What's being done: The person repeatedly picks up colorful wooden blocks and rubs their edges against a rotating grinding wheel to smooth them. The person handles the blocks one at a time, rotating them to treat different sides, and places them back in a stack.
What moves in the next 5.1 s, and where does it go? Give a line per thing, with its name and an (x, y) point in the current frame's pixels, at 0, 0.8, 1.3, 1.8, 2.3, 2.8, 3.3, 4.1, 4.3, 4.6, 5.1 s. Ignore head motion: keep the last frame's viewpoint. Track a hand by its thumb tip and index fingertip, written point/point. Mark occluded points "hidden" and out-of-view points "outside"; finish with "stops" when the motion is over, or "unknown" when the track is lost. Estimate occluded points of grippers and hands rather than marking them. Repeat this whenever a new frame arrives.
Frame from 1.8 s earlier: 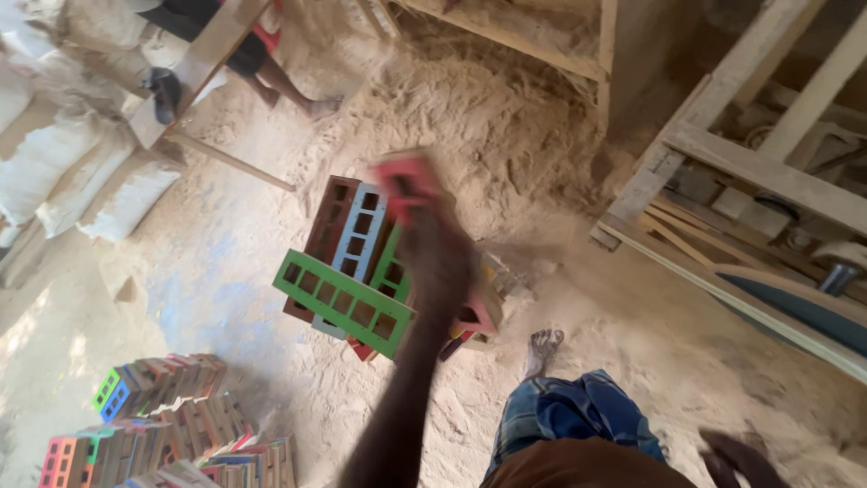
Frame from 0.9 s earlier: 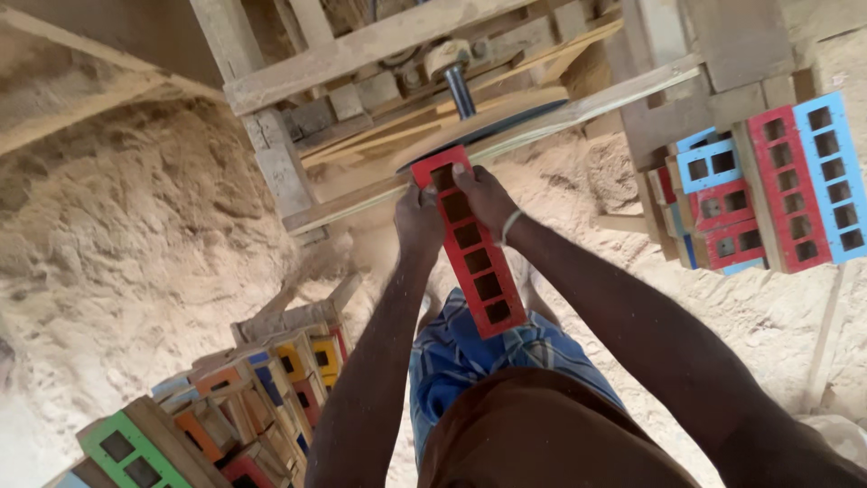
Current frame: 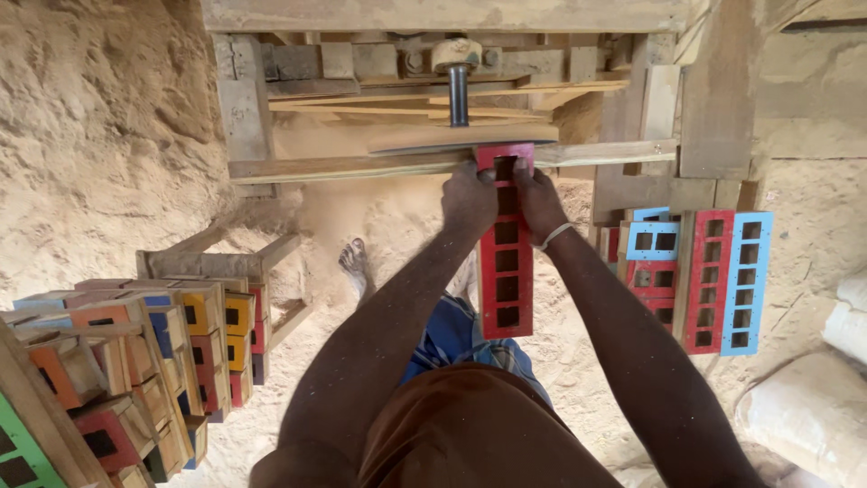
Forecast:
red wooden block with square holes: (507, 241) (397, 215) (348, 174) (433, 172) (529, 165) (504, 244) (412, 241) (503, 229) (495, 228) (405, 218) (350, 166)
left hand: (488, 172)/(483, 176) (320, 234)/(298, 213) (254, 186)/(263, 177) (339, 183)/(346, 175) (433, 173)/(433, 162) (450, 242)/(458, 218) (391, 168)/(390, 166) (490, 158)/(483, 156) (477, 210)/(470, 180) (326, 236)/(303, 211) (256, 175)/(267, 168)
right hand: (520, 154)/(499, 165) (483, 195)/(475, 183) (447, 163)/(428, 165) (525, 163)/(505, 161) (617, 153)/(595, 142) (481, 254)/(507, 208) (416, 150)/(416, 169) (514, 144)/(495, 159) (519, 207)/(527, 171) (479, 196)/(471, 184) (451, 145)/(424, 149)

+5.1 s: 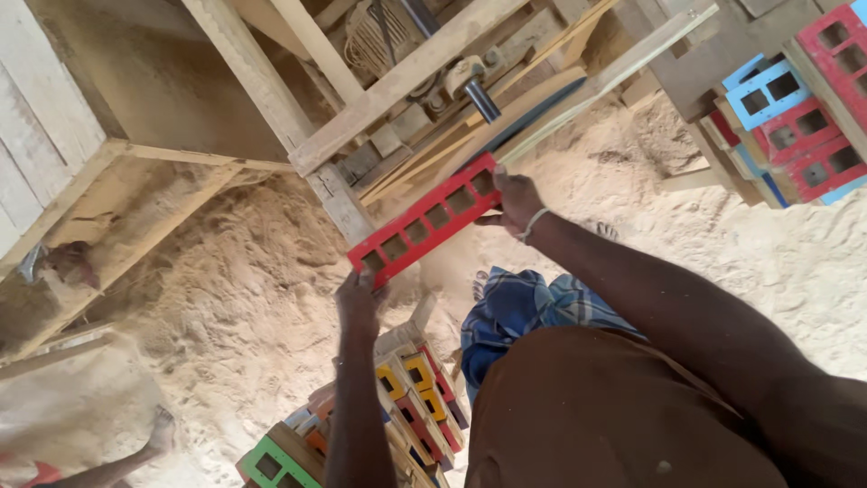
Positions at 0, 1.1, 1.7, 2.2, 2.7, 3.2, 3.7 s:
red wooden block with square holes: (427, 220) (567, 116) (494, 189) (457, 184) (570, 98) (715, 131) (545, 203)
left hand: (366, 266)/(372, 257) (495, 170)/(496, 166) (424, 247)/(425, 250) (393, 246)/(398, 241) (491, 166)/(481, 170) (637, 225)/(602, 197) (457, 256)/(468, 248)
right hand: (494, 154)/(475, 171) (648, 35)/(621, 48) (578, 139)/(568, 133) (522, 125)/(520, 129) (651, 22)/(636, 35) outside/(818, 53) (646, 147)/(628, 143)

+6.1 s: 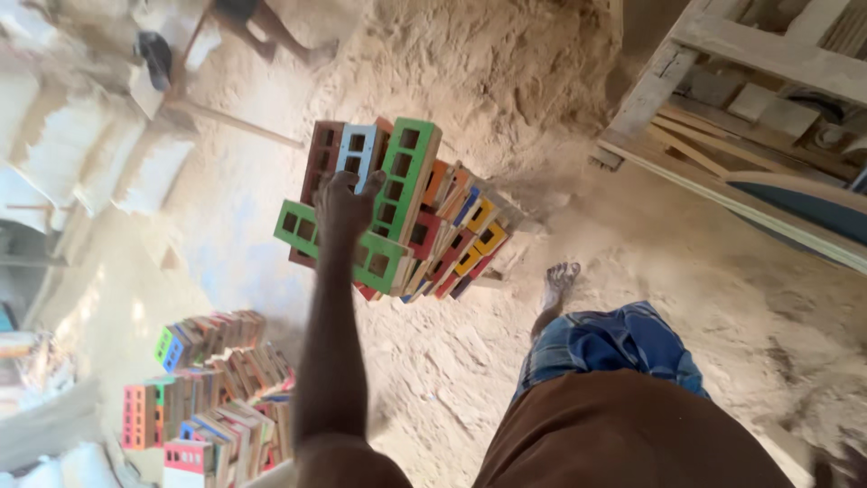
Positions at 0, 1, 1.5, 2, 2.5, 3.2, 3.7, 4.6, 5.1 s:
green wooden block with square holes: (341, 247) (719, 316) (693, 301) (771, 347) (798, 350) (663, 197) (728, 234) outside (842, 367)
left hand: (382, 178)/(351, 177) (715, 274)/(722, 248) (728, 236)/(713, 235) (810, 277)/(790, 277) (820, 303)/(822, 278) (584, 161)/(589, 165) (633, 196)/(640, 194) (783, 288)/(789, 260) (742, 322)/(786, 307)

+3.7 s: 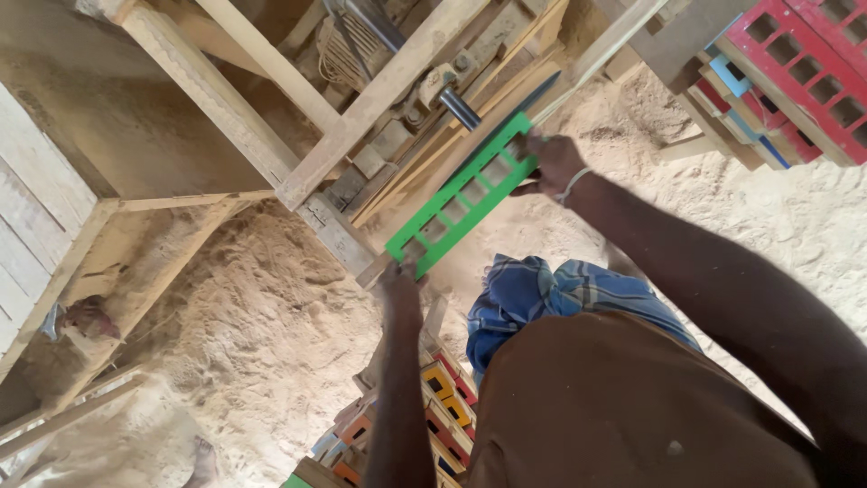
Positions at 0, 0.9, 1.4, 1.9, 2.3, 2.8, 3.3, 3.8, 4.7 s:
green wooden block with square holes: (462, 197) (589, 101) (591, 186) (512, 219) (514, 241) (559, 202) (562, 196) (441, 236) (498, 162)
left hand: (409, 259)/(410, 249) (515, 192)/(491, 179) (537, 260)/(527, 232) (491, 243)/(464, 227) (462, 212)/(459, 206) (504, 169)/(501, 173) (530, 182)/(509, 169) (396, 303)/(396, 291) (434, 227)/(433, 221)
right hand: (526, 119)/(517, 143) (690, 14)/(658, 18) (603, 232)/(615, 177) (527, 217)/(517, 185) (473, 178)/(485, 191) (515, 135)/(523, 158) (553, 147)/(544, 126) (499, 168)/(490, 174) (570, 77)/(551, 102)

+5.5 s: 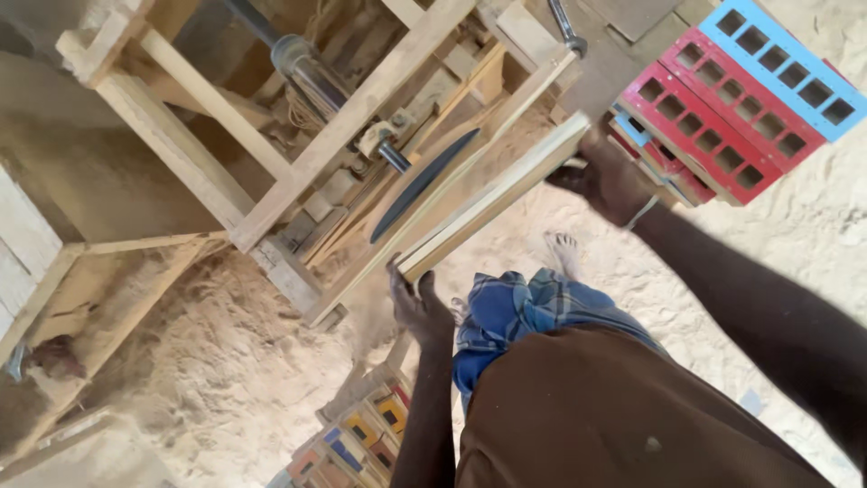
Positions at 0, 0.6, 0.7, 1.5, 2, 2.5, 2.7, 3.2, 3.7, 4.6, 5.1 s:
green wooden block with square holes: (493, 197) (419, 253) (420, 253) (429, 208) (477, 146) (391, 239) (372, 241) (430, 186) (546, 106) hidden hidden
left hand: (424, 274)/(396, 259) (377, 314)/(351, 306) (381, 320)/(356, 309) (380, 251)/(387, 248) (425, 199)/(415, 198) (349, 292)/(337, 285) (331, 297)/(329, 291) (386, 252)/(394, 259) (485, 198)/(483, 211) outside (305, 480)/outside
right hand: (587, 128)/(558, 124) (494, 193)/(480, 177) (492, 192)/(482, 181) (464, 158)/(459, 148) (522, 69)/(519, 85) (454, 184)/(451, 182) (430, 187)/(432, 184) (476, 133)/(481, 122) (607, 65)/(593, 63) (504, 213)/(510, 189) (484, 290)/(472, 279)

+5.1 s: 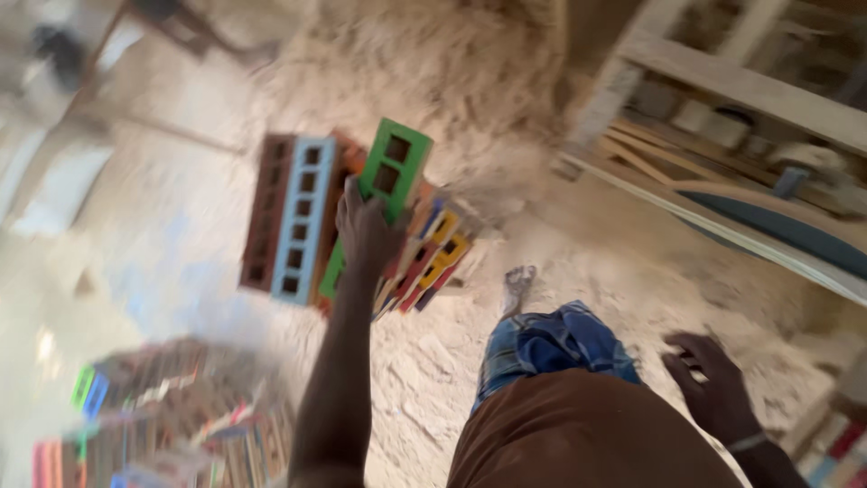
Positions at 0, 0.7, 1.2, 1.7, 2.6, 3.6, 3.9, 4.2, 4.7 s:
green wooden block with square holes: (375, 206) (704, 301) (695, 300) (782, 352) (675, 214) outside outside (830, 353) (685, 293)
left hand: (416, 214)/(397, 209) (670, 253)/(673, 238) (680, 251)/(677, 241) (773, 294)/(755, 289) (540, 177)/(543, 181) (696, 257)/(683, 261) (711, 298)/(728, 266) (697, 284)/(699, 235) (665, 238)/(656, 233)
right hand: (664, 355)/(667, 336) (706, 259)/(675, 258) (722, 251)/(681, 265) (824, 295)/(768, 298) (716, 241)/(684, 241) outside outside (725, 312)/(739, 296) (719, 235)/(681, 249)

